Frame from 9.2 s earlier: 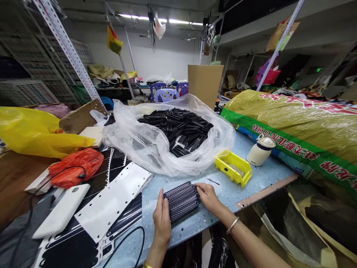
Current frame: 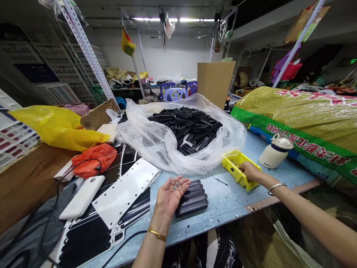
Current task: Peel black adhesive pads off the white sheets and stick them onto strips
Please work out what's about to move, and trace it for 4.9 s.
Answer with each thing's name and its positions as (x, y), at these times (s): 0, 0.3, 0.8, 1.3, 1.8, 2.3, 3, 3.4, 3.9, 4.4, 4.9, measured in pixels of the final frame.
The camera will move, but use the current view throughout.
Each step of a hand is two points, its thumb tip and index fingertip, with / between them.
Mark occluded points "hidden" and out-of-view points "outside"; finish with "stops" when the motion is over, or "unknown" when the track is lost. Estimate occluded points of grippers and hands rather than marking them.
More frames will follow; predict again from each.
handful of small metal eyelets: (176, 186) (177, 187) (178, 188) (184, 191) (189, 193) stops
left hand: (174, 178)/(181, 175) (176, 178)/(183, 177) (184, 181)/(185, 179) (190, 193)/(195, 194) (179, 185)/(181, 184) (187, 190)/(189, 193) (178, 186)/(181, 188) (179, 184)/(178, 187) (179, 184)/(178, 186) (178, 185)/(177, 188) (176, 185)/(174, 187)
right hand: (242, 173)/(242, 177) (241, 168)/(240, 173) (242, 166)/(239, 165) (202, 194)/(197, 193) (198, 192)/(195, 192) (198, 183)/(196, 185) (197, 181)/(198, 182) stops

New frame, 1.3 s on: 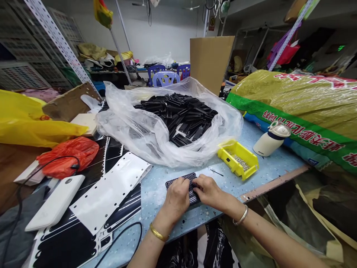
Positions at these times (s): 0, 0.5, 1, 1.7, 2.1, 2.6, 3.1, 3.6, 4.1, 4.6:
left hand: (184, 188)/(190, 188) (172, 182)/(174, 180) (181, 185)/(184, 187) (171, 181)/(174, 184) (172, 179)/(172, 182) (172, 179)/(172, 182) (171, 181)/(170, 184) (169, 181)/(166, 183) stops
right hand: (197, 188)/(192, 187) (193, 186)/(190, 186) (193, 177)/(191, 178) (191, 174)/(193, 175) stops

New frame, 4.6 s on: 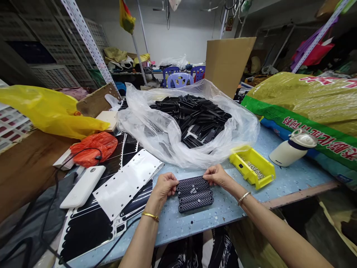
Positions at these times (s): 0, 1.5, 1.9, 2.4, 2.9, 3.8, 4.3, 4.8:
left hand: (180, 181)/(177, 182) (180, 191)/(177, 196) (181, 191)/(178, 195) (182, 191)/(178, 195) (182, 191)/(178, 195) (180, 186)/(178, 191) (180, 183)/(177, 188) (179, 182)/(178, 184)

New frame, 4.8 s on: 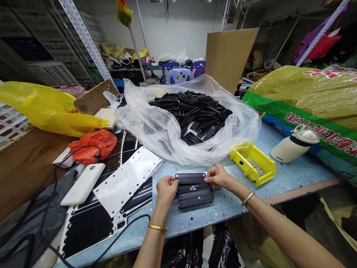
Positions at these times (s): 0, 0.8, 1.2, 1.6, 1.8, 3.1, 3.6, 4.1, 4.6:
left hand: (178, 180)/(177, 182) (177, 181)/(176, 180) (190, 188)/(193, 186) (185, 187)/(190, 190) (183, 188)/(186, 191) (184, 188)/(184, 191) (183, 188)/(183, 191) (182, 189)/(183, 190) (181, 187)/(180, 193)
right hand: (203, 180)/(208, 181) (205, 178)/(208, 181) (203, 186)/(198, 184) (203, 184)/(200, 188) (210, 182)/(209, 186) (208, 184)/(211, 183) (208, 184)/(210, 186) stops

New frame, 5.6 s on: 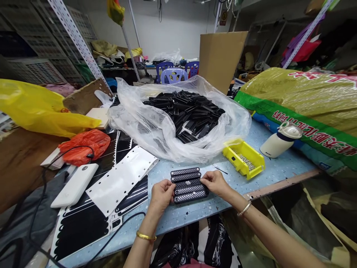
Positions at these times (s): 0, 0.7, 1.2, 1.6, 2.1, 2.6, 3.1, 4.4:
left hand: (177, 183)/(174, 189) (185, 183)/(187, 186) (182, 190)/(184, 190) (172, 201)/(181, 189) stops
right hand: (201, 179)/(202, 183) (190, 183)/(188, 184) (195, 186)/(193, 191) (206, 191)/(195, 185) (211, 200)/(194, 187) (225, 199)/(207, 184) (222, 201)/(206, 185) (218, 196)/(205, 186)

